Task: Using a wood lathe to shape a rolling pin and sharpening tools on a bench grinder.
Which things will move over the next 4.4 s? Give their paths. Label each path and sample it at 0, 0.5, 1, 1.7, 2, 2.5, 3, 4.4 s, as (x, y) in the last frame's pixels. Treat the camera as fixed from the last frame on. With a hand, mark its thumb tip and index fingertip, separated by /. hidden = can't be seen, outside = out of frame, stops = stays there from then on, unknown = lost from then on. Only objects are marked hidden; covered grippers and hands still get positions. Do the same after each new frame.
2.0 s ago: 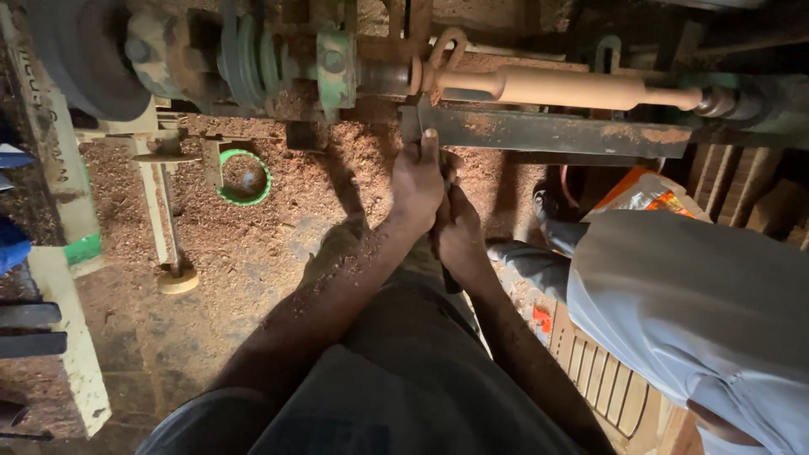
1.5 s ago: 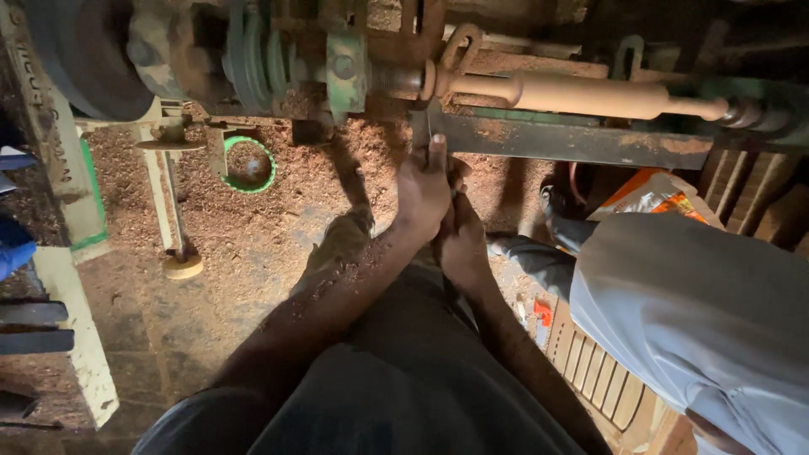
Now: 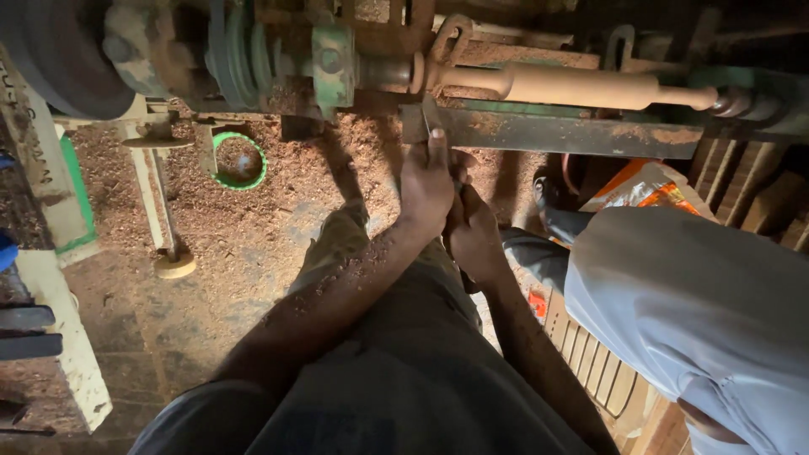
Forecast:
left hand: (437, 132)/(457, 153) (442, 130)/(460, 168) (445, 129)/(463, 160) (449, 131)/(464, 160) (449, 131)/(467, 161) (449, 130)/(464, 159) (451, 132)/(463, 160) (456, 136)/(462, 163)
right hand: (450, 198)/(447, 188) (447, 202)/(447, 197) (454, 194)/(447, 194) (446, 207)/(451, 189) (452, 207)/(450, 198) (447, 203)/(445, 194) (440, 210)/(446, 191) (437, 205)/(437, 189)

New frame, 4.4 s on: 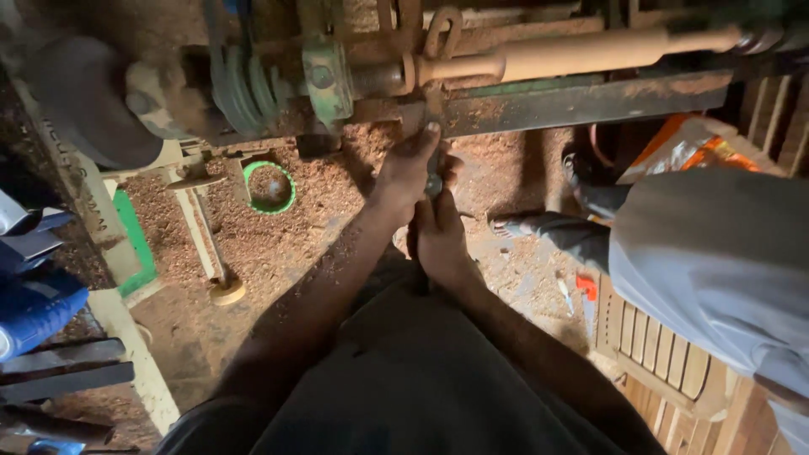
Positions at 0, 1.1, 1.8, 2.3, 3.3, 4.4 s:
dark narrow turning chisel: (432, 185) (432, 184) (474, 224) (568, 236) (539, 252) outside
left hand: (434, 128)/(446, 153) (420, 117)/(440, 146) (403, 167)/(421, 165) (492, 181)/(504, 187) (480, 239)/(480, 234) outside
right hand: (426, 198)/(424, 182) (428, 211)/(424, 192) (473, 251)/(492, 228) (567, 267)/(568, 234) (551, 276)/(544, 242) outside

